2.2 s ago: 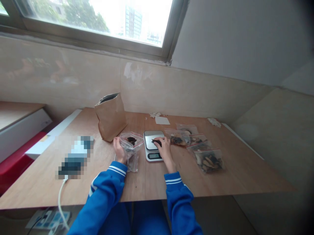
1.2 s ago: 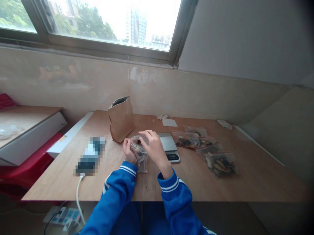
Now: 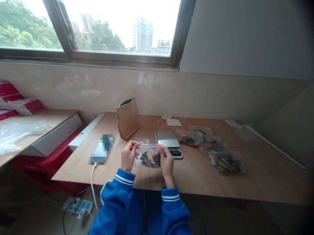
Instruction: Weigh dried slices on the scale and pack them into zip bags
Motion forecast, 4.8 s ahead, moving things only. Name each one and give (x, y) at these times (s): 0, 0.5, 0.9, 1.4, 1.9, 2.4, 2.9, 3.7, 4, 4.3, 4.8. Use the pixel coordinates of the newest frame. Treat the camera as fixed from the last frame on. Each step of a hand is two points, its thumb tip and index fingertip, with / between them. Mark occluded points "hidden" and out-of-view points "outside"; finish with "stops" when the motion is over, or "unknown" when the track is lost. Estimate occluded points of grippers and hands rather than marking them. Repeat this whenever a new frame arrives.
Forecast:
clear zip bag of dried slices: (149, 156) (149, 154) (148, 156) (149, 159) (151, 159) (150, 158) (152, 159) (151, 160) (153, 160) (153, 160) (152, 164)
left hand: (139, 143)/(138, 145) (143, 148)/(139, 143) (139, 151)/(137, 146) (135, 147)/(135, 149) (136, 149)/(137, 150) (137, 149)/(137, 148) (137, 150)/(137, 149) (139, 152)/(139, 151) (139, 151)/(138, 152) (142, 153)/(141, 152) (144, 154)/(142, 153)
right hand: (160, 147)/(157, 146) (162, 146)/(158, 147) (162, 151)/(160, 152) (164, 149)/(160, 150) (167, 148)/(164, 149) (165, 153)/(163, 153) (168, 153)/(166, 152) (163, 153)/(162, 152) (164, 153)/(165, 154) (165, 154)/(165, 152) (163, 155)/(163, 155)

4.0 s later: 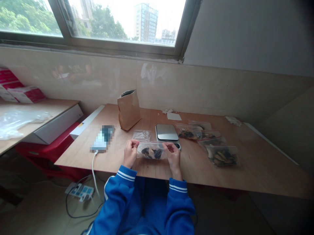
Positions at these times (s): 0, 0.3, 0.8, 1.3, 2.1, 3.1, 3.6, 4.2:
left hand: (139, 142)/(138, 143) (142, 144)/(140, 143) (143, 144)/(142, 144) (146, 146)/(145, 145) (149, 145)/(151, 146) (146, 145)/(150, 145) (151, 148)/(152, 146) (151, 146)/(151, 148)
right hand: (163, 144)/(164, 145) (164, 145)/(164, 143) (162, 146)/(161, 147) (160, 148)/(158, 147) (165, 148)/(164, 138) (154, 146)/(151, 150) (153, 146)/(150, 148) (158, 146)/(155, 149)

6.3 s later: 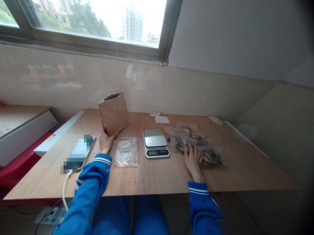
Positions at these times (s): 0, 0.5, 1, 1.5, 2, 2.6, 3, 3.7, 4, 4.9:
brown paper pouch with red label: (114, 115) (137, 133) (142, 143) (134, 135) (129, 125) (125, 119) (119, 117) stops
handful of dried slices: hidden hidden hidden hidden (138, 122) (155, 112) (153, 133) stops
left hand: (118, 133)/(107, 127) (115, 136)/(115, 130) (118, 140)/(118, 134) (116, 135)/(115, 129) (115, 136)/(116, 131) (114, 132)/(111, 133) stops
right hand: (187, 149)/(188, 144) (155, 142)/(149, 139) unknown

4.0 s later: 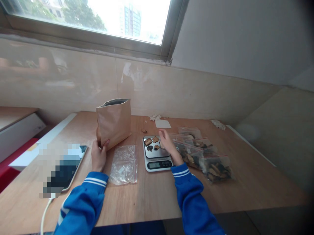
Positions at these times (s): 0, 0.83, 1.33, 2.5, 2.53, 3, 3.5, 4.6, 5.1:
brown paper pouch with red label: (114, 123) (114, 123) (120, 126) (146, 156) (148, 157) (144, 151) (138, 143) (125, 129) (127, 129)
left hand: (108, 141)/(102, 144) (109, 141)/(104, 144) (106, 142)/(103, 141) (115, 155)/(113, 147) (116, 156)/(114, 147) (115, 150)/(115, 143) (114, 146)/(115, 139) (109, 143)/(105, 140) (109, 143)/(106, 140)

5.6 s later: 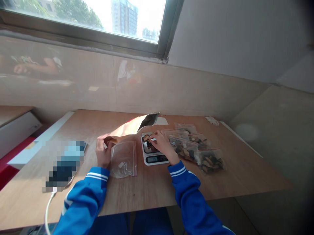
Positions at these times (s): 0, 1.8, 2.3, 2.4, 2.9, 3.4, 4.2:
brown paper pouch with red label: (132, 127) (137, 138) (142, 145) (141, 144) (127, 131) (116, 120) (123, 125)
left hand: (110, 141)/(109, 138) (112, 143)/(110, 138) (113, 147)/(113, 141) (113, 146)/(113, 140) (110, 141)/(111, 135) (105, 138)/(100, 139) (107, 141)/(106, 138)
right hand: (151, 140)/(150, 140) (154, 134)/(147, 130) unknown

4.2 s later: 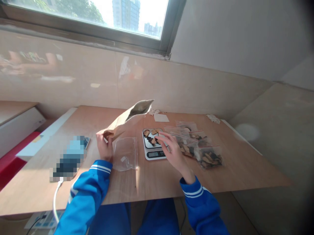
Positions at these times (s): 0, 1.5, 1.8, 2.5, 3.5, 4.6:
brown paper pouch with red label: (125, 121) (140, 140) (142, 140) (133, 134) (123, 120) (126, 119)
left hand: (110, 136)/(109, 133) (114, 141)/(114, 136) (115, 139)/(116, 132) (118, 137)/(113, 130) (111, 135)/(109, 134) (112, 136)/(110, 133)

